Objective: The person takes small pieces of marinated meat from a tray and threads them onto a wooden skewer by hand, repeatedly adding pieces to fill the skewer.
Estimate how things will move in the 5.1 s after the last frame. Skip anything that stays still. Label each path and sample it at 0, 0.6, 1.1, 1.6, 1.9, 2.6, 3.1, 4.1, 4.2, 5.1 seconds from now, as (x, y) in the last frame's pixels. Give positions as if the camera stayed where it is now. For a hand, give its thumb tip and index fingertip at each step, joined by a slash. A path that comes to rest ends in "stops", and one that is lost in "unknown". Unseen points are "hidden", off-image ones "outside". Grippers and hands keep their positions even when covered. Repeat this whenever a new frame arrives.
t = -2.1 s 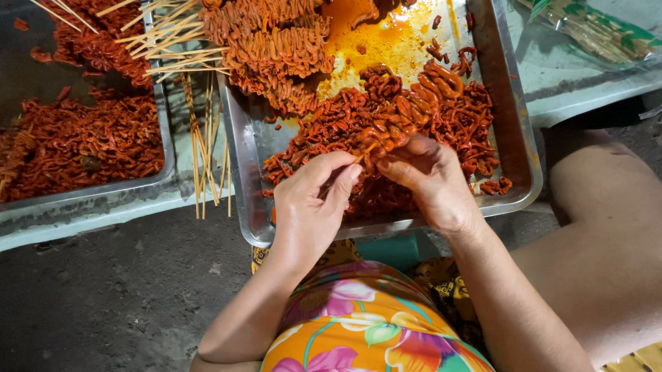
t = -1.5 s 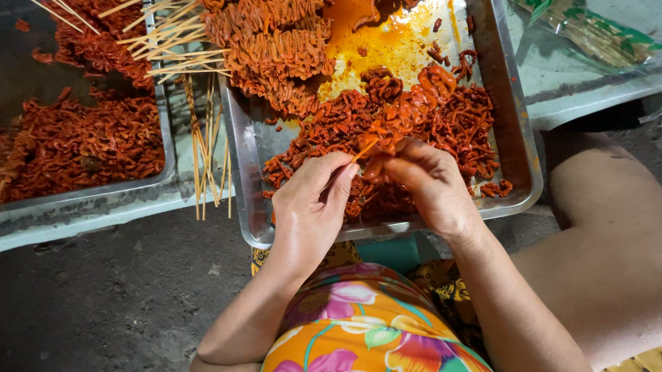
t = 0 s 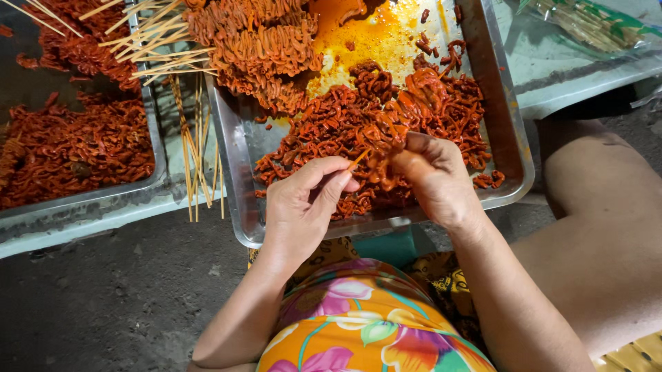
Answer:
wooden skewer threaded with marinated meat: (401, 118) (408, 118) (336, 94) (322, 134) (313, 143) (314, 147) (373, 158) (364, 174) (362, 175) (298, 161)
left hand: (345, 177)/(348, 165) (349, 178)/(350, 166) (311, 169)/(317, 154) (284, 182)/(284, 173) (278, 185)/(273, 178) (275, 186)/(273, 181) (334, 202)/(332, 192) (340, 201)/(338, 193) (339, 201)/(337, 194) (282, 192)/(277, 187)
right hand: (394, 158)/(386, 158) (401, 158)/(388, 170) (488, 124)/(469, 107) (488, 125)/(473, 99) (494, 136)/(476, 118) (469, 155)/(463, 132) (380, 164)/(376, 144) (425, 126)/(411, 107) (420, 132)/(405, 116) (456, 127)/(459, 112)

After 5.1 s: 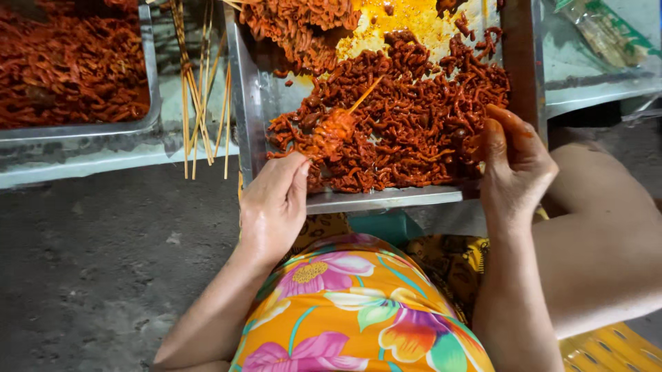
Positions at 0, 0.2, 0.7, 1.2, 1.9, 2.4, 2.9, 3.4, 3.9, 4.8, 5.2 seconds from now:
wooden skewer threaded with marinated meat: (331, 132) (325, 133) (330, 126) (325, 112) (322, 118) (334, 123) (333, 117) (336, 131) (387, 167) (383, 165) (383, 157)
strip of red marinated meat: hidden hidden hidden hidden hidden hidden hidden (479, 130) (449, 128) (438, 126) (430, 127)
left hand: (307, 164)/(303, 158) (303, 166)/(300, 162) (304, 160)/(301, 152) (298, 148)/(296, 142) (296, 155)/(291, 146) (306, 155)/(302, 147) (303, 152)/(300, 143) (307, 160)/(303, 152) (351, 197)/(348, 186) (348, 195)/(345, 186) (349, 186)/(347, 176)
right hand: (489, 124)/(493, 110) (491, 118)/(493, 112) (452, 142)/(447, 114) (456, 139)/(466, 131) (473, 125)/(466, 120) (472, 130)/(473, 118) (476, 131)/(476, 120) (484, 128)/(489, 119) (480, 124)/(467, 117) (467, 126)/(466, 114) (457, 128)/(454, 119)

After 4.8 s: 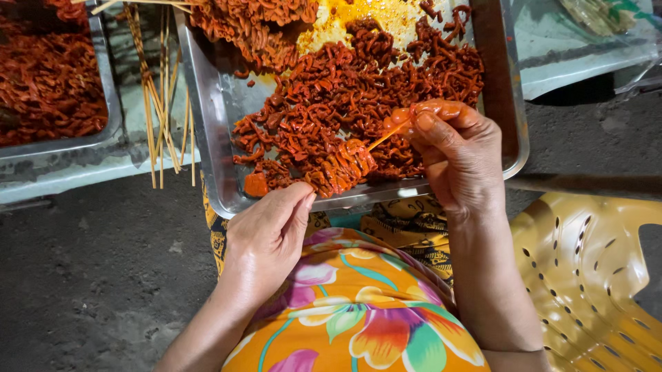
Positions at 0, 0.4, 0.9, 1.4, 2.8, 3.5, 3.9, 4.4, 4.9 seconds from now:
wooden skewer threaded with marinated meat: (345, 165) (344, 157) (319, 148) (298, 150) (329, 167) (311, 150) (324, 163) (332, 168) (328, 167)
strip of red marinated meat: (401, 121) (390, 123) (403, 135) (402, 131) (379, 122) (373, 116) (385, 120) (383, 128) (378, 130)
left hand: (311, 200)/(307, 191) (312, 190)/(307, 181) (287, 183)/(281, 178) (267, 184)/(263, 179) (291, 207)/(288, 195) (272, 192)/(270, 185) (286, 197)/(281, 190) (295, 201)/(288, 192) (287, 199)/(284, 192)
right hand: (429, 118)/(428, 106) (417, 122)/(414, 112) (403, 144)/(402, 120) (415, 122)/(416, 110) (384, 135)/(389, 119) (399, 136)/(401, 122) (436, 118)/(434, 104) (415, 121)/(412, 109) (400, 127)/(401, 116)

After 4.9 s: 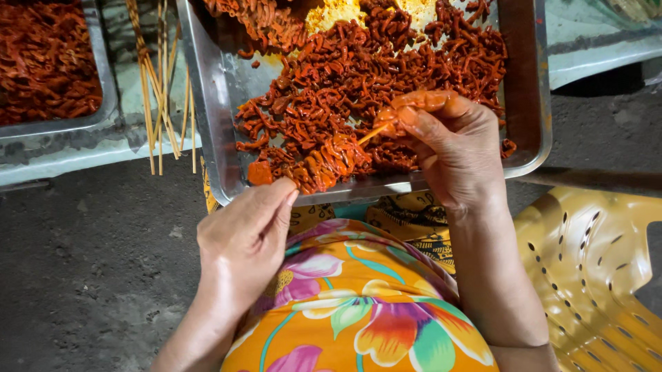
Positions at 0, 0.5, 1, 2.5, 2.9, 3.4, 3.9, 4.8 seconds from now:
right hand: (415, 117)/(416, 105) (421, 116)/(414, 76) (414, 128)/(422, 107) (432, 110)/(437, 104) (423, 113)/(424, 102) (413, 115)/(406, 105) (418, 115)/(407, 105) (386, 129)/(382, 128)

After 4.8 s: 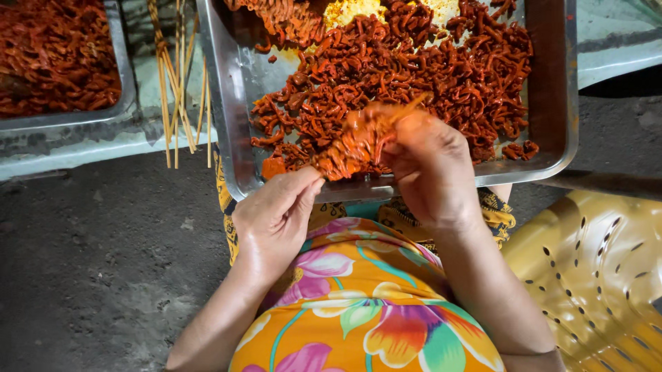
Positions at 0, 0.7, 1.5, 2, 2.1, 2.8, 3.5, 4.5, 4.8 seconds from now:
wooden skewer threaded with marinated meat: (357, 145) (364, 142) (307, 104) (262, 75) (263, 71) (266, 75) (270, 77) stops
left hand: (320, 182)/(316, 175) (310, 183)/(306, 174) (265, 154)/(261, 148) (242, 142)/(233, 130) (243, 141)/(235, 130) (246, 143)/(238, 133) (250, 141)/(242, 132) stops
right hand: (408, 124)/(404, 123) (399, 136)/(404, 118) (368, 147)/(372, 109) (449, 118)/(448, 97) (437, 121)/(437, 100) (359, 201)/(348, 176) (429, 146)/(427, 124) (447, 149)/(453, 137) (444, 145)/(437, 135)

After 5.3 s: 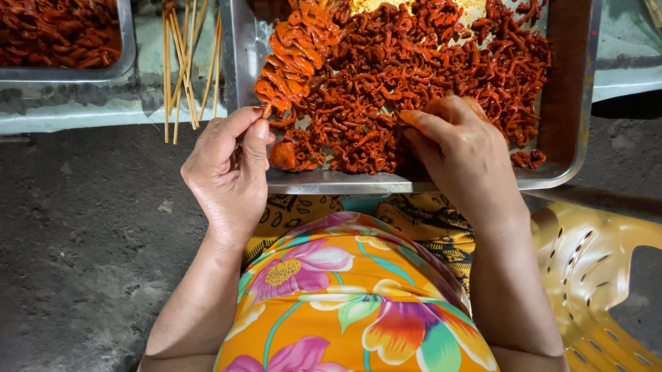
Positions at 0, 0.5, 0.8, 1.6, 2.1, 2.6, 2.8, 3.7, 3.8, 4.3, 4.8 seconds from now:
wooden skewer threaded with marinated meat: (297, 57) (316, 64) (334, 78) (337, 80) (326, 65) (308, 71) (307, 68) (312, 67) stops
left hand: (264, 123)/(258, 111) (276, 126)/(273, 117) (283, 129)/(278, 119) (290, 128)/(281, 117) (274, 128)/(272, 121) (267, 125)/(260, 115) stops
right hand: (410, 135)/(409, 118) (445, 122)/(446, 113) (412, 158)/(417, 129) (405, 125)/(387, 109) (337, 154)/(346, 109) (435, 161)/(432, 137) (474, 137)/(481, 121) (384, 143)/(386, 126) (388, 145)/(393, 131) (354, 132)/(363, 116) (374, 127)/(375, 116)

